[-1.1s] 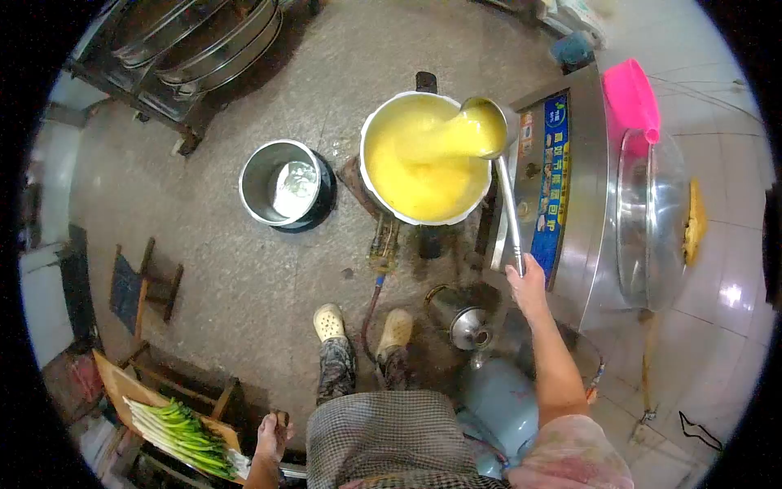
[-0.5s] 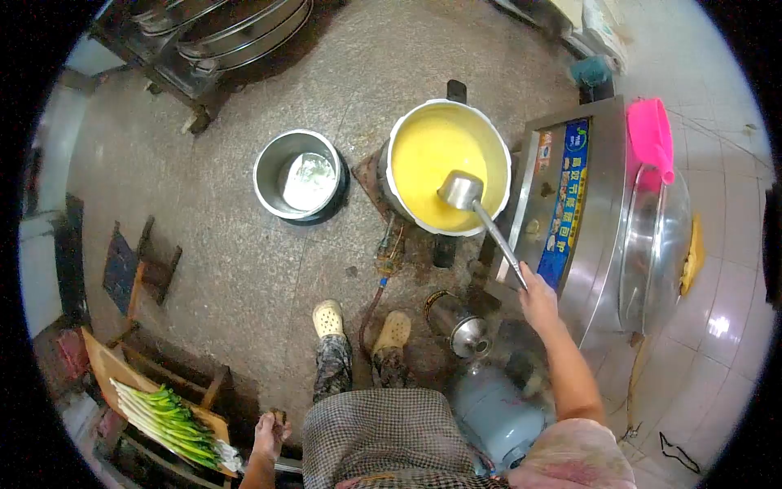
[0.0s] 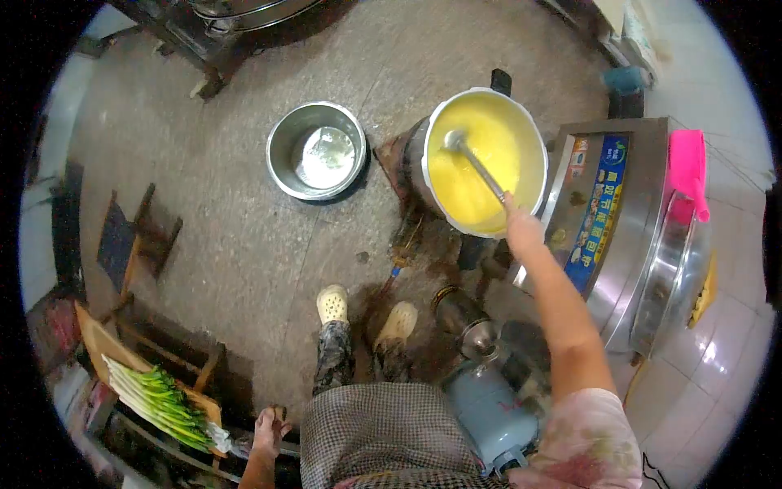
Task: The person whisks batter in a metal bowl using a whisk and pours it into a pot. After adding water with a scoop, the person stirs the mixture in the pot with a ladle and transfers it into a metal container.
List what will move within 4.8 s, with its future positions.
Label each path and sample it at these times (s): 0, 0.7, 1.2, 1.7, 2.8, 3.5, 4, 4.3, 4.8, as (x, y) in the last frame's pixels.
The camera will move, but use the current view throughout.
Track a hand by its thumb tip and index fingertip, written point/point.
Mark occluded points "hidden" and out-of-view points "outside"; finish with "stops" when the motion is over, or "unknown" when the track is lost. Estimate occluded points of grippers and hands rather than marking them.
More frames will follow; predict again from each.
long-handled steel ladle: (472, 159) (464, 210) (473, 186) (562, 205) (496, 162) (451, 181) (506, 192) (556, 201) (581, 197)
left hand: (269, 408)/(273, 416) (274, 407)/(279, 410) (270, 409)/(274, 411) (281, 403)/(286, 406) (268, 400)/(272, 402) (267, 401)/(271, 403) (274, 397)/(277, 399) stops
right hand: (517, 222)/(512, 196) (507, 262)/(502, 249) (484, 279)/(482, 261) (546, 312)/(563, 289) (529, 224)/(531, 203) (484, 256)/(480, 242) (513, 298)/(516, 275) (545, 313)/(555, 286) (555, 319)/(576, 298)

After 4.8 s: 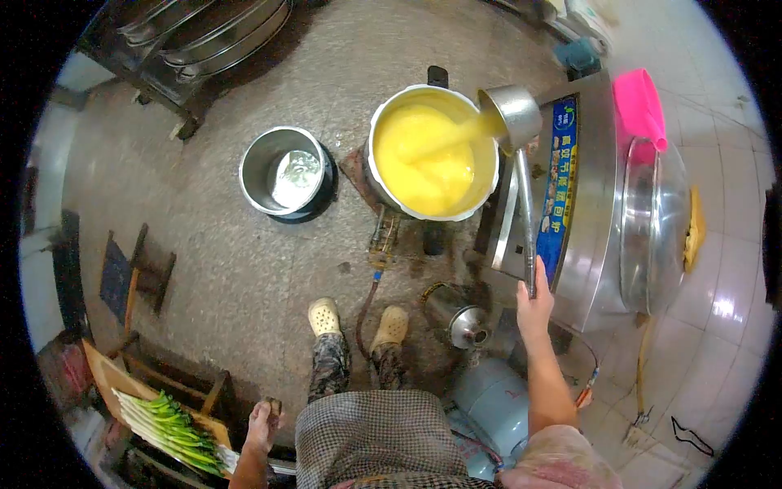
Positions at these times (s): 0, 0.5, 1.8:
long-handled steel ladle: (520, 158) (481, 166) (479, 168)
right hand: (522, 283)/(540, 257) (475, 274)/(481, 270) (465, 273)/(469, 275)

